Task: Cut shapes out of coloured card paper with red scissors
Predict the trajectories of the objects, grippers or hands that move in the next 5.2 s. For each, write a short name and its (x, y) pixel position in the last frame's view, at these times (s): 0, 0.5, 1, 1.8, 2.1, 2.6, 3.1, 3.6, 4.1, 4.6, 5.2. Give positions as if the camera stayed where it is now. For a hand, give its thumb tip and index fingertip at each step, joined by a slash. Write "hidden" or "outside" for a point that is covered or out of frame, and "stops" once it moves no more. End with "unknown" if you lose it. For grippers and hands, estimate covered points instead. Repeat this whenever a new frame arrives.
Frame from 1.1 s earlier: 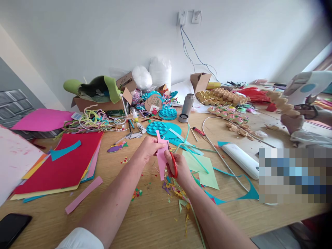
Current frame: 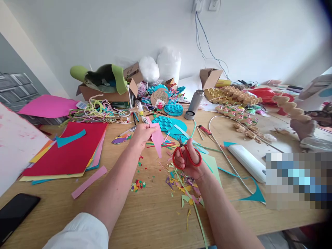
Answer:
red scissors: (186, 152) (184, 160) (175, 159) (200, 147) (201, 146) (201, 146) (190, 150) (197, 148) (198, 148) (203, 147) (204, 147)
notched pink card piece: (156, 137) (154, 131) hidden hidden hidden hidden (161, 165) stops
left hand: (160, 128)/(159, 129) (155, 121)/(155, 122) unknown
right hand: (192, 137)/(179, 156) (177, 152)/(179, 154) (174, 154)/(174, 156) (195, 139)/(195, 144) (195, 139)/(196, 144) (195, 139)/(196, 144) (181, 145)/(182, 145) (186, 142)/(188, 144) (187, 142)/(188, 144) (194, 140)/(193, 143) (195, 140)/(194, 143)

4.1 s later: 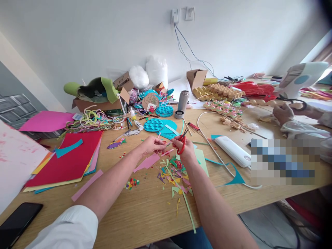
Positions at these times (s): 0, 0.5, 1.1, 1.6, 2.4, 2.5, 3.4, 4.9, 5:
red scissors: (182, 142) (187, 142) (187, 141) (184, 142) (176, 146) (176, 146) (177, 147) (167, 151) (167, 151)
thin pink card strip: (158, 138) (158, 136) (158, 138) (159, 137) (157, 137) (157, 137) (158, 133) (156, 129) (156, 129)
left hand: (168, 146)/(167, 148) (157, 144)/(157, 143) (166, 151)/(165, 153) (161, 147)/(163, 150) (167, 150)/(166, 151) (166, 151)/(166, 151) (161, 141)/(161, 142) (162, 134)/(160, 136) (162, 134)/(160, 136)
right hand: (172, 138)/(174, 140) (178, 136)/(179, 139) (179, 136)/(180, 139) (174, 136)/(175, 140) (163, 144)/(168, 145) (163, 144)/(169, 145) (164, 149)/(169, 151) (157, 146)/(162, 157) (157, 146)/(161, 156)

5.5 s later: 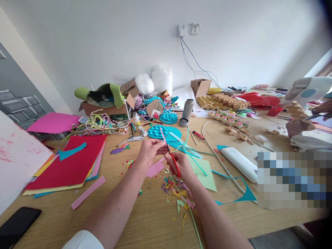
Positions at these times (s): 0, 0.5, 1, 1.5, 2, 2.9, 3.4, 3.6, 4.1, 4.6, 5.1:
red scissors: (173, 160) (173, 160) (173, 160) (172, 159) (171, 159) (172, 159) (172, 159) (172, 159) (172, 159) (179, 157) (193, 157)
thin pink card strip: (163, 136) (164, 137) (165, 138) (164, 137) (163, 138) (163, 139) (165, 139) (164, 139) (164, 139) (162, 139) (158, 142)
left hand: (169, 142)/(167, 144) (169, 144)/(167, 146) (168, 145)/(168, 146) (169, 145)/(168, 146) (168, 142)/(165, 144) (169, 143)/(167, 145) (169, 144)/(167, 146) (169, 144)/(168, 146) (169, 145)/(168, 147) (167, 143)/(166, 146) (153, 147)/(154, 149)
right hand: (162, 156)/(169, 165) (162, 155)/(167, 164) (162, 155)/(168, 164) (162, 155)/(169, 164) (161, 156)/(169, 164) (161, 155)/(169, 165) (162, 154)/(168, 165) (162, 155)/(169, 165) (161, 155)/(170, 164) (169, 151)/(173, 161) (186, 147)/(183, 157)

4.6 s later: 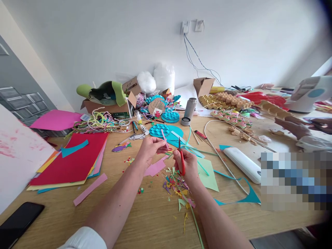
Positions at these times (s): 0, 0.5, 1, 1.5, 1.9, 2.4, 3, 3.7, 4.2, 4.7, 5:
red scissors: (182, 156) (195, 156) (196, 156) (192, 156) (191, 156) (192, 156) (191, 156) (197, 154) (189, 153) (188, 154) (178, 159)
notched pink card piece: (155, 167) (155, 167) (155, 167) (155, 167) (155, 167) (155, 167) (155, 168) (158, 175) (162, 156) (168, 149) (165, 137)
thin pink card strip: (164, 138) (160, 141) (162, 144) (162, 148) (162, 148) hidden hidden hidden hidden hidden hidden
left hand: (169, 142)/(168, 145) (155, 145)/(155, 148) (159, 144)/(160, 145) (166, 146)/(162, 145) (162, 147)/(160, 145) (159, 151)/(158, 147) (153, 173)/(156, 164) (152, 175)/(154, 170) (164, 156)/(161, 148) (171, 149)/(169, 147) (168, 137)/(164, 138)
right hand: (171, 150)/(175, 160) (188, 147)/(185, 156) (188, 147)/(187, 156) (183, 148)/(183, 156) (183, 148)/(183, 157) (183, 148)/(183, 156) (183, 147)/(182, 156) (200, 148)/(186, 154) (177, 145)/(177, 149) (178, 146)/(175, 151) (172, 150)/(168, 159)

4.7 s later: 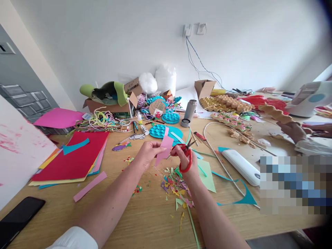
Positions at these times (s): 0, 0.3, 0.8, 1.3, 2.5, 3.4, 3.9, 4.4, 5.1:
red scissors: (187, 154) (177, 159) (172, 161) (172, 161) (172, 160) (173, 160) (170, 167) (169, 164) (171, 163)
notched pink card piece: (165, 147) (163, 138) (161, 140) (162, 140) (163, 143) (165, 144) (156, 137) (157, 139) (159, 139)
left hand: (170, 149)/(168, 148) (167, 137)/(163, 138) (165, 138)/(163, 138) (167, 139)/(164, 139) (168, 140)/(165, 141) (170, 142)/(167, 142) (161, 135)/(159, 137) (162, 136)/(159, 137) (164, 138)/(162, 138)
right hand: (176, 146)/(174, 152) (170, 149)/(167, 159) (164, 153)/(165, 164) (163, 154)/(165, 164) (162, 154)/(167, 164) (164, 152)/(168, 163) (157, 163)/(166, 170) (159, 157)/(163, 167) (160, 155)/(164, 165)

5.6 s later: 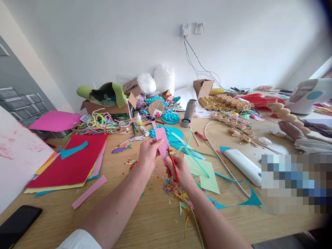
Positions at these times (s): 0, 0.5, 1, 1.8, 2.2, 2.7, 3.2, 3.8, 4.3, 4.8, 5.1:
notched pink card piece: (162, 141) (162, 141) (162, 142) (164, 143) (165, 145) (164, 145) (166, 147) stops
left hand: (167, 139)/(164, 139) (167, 139)/(164, 139) (168, 139)/(164, 141) (169, 140)/(166, 142) (170, 142)/(168, 143) (171, 142)/(168, 144) stops

